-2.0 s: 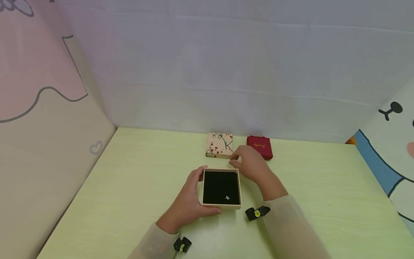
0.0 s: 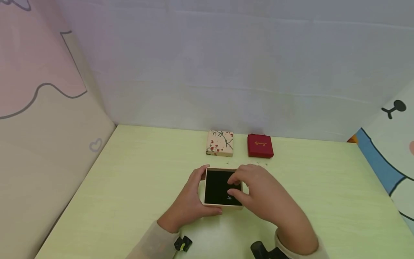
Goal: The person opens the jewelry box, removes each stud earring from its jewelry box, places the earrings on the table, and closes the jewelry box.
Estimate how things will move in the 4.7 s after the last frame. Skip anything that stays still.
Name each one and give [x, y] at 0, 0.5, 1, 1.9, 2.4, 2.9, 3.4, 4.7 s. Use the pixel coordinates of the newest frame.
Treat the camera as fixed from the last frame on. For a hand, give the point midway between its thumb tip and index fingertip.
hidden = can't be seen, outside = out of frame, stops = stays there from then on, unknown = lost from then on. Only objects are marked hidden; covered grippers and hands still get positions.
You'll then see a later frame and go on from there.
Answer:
right hand: [228, 190] [228, 197] [228, 203] [234, 203] [236, 200] [225, 194] [220, 181] [216, 160]

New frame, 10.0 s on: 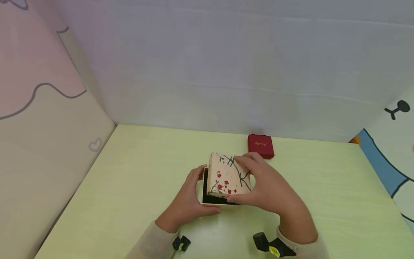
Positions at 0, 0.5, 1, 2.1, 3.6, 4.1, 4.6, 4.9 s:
cream jewelry box base with black lining: [218, 199] [210, 200] [215, 206] [214, 207] [223, 203] [218, 203] [219, 195] [221, 177]
floral jewelry box lid: [229, 176] [227, 180] [224, 184] [221, 186] [220, 183] [218, 183] [219, 178] [221, 161]
left hand: [214, 187] [214, 187] [214, 186] [211, 185] [210, 183] [207, 183] [209, 178] [212, 161]
right hand: [229, 177] [227, 182] [223, 187] [219, 187] [227, 170] [223, 179] [224, 177] [225, 161]

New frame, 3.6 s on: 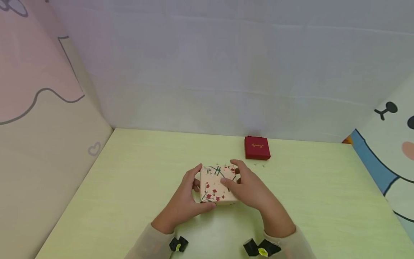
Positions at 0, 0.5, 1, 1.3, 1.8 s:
cream jewelry box base with black lining: [221, 202] [216, 203] [217, 195] [218, 177] [219, 156]
floral jewelry box lid: [218, 183] [216, 184] [217, 178] [218, 162] [218, 143]
left hand: [208, 184] [206, 184] [207, 178] [210, 162] [214, 145]
right hand: [225, 170] [221, 180] [221, 177] [223, 162] [223, 143]

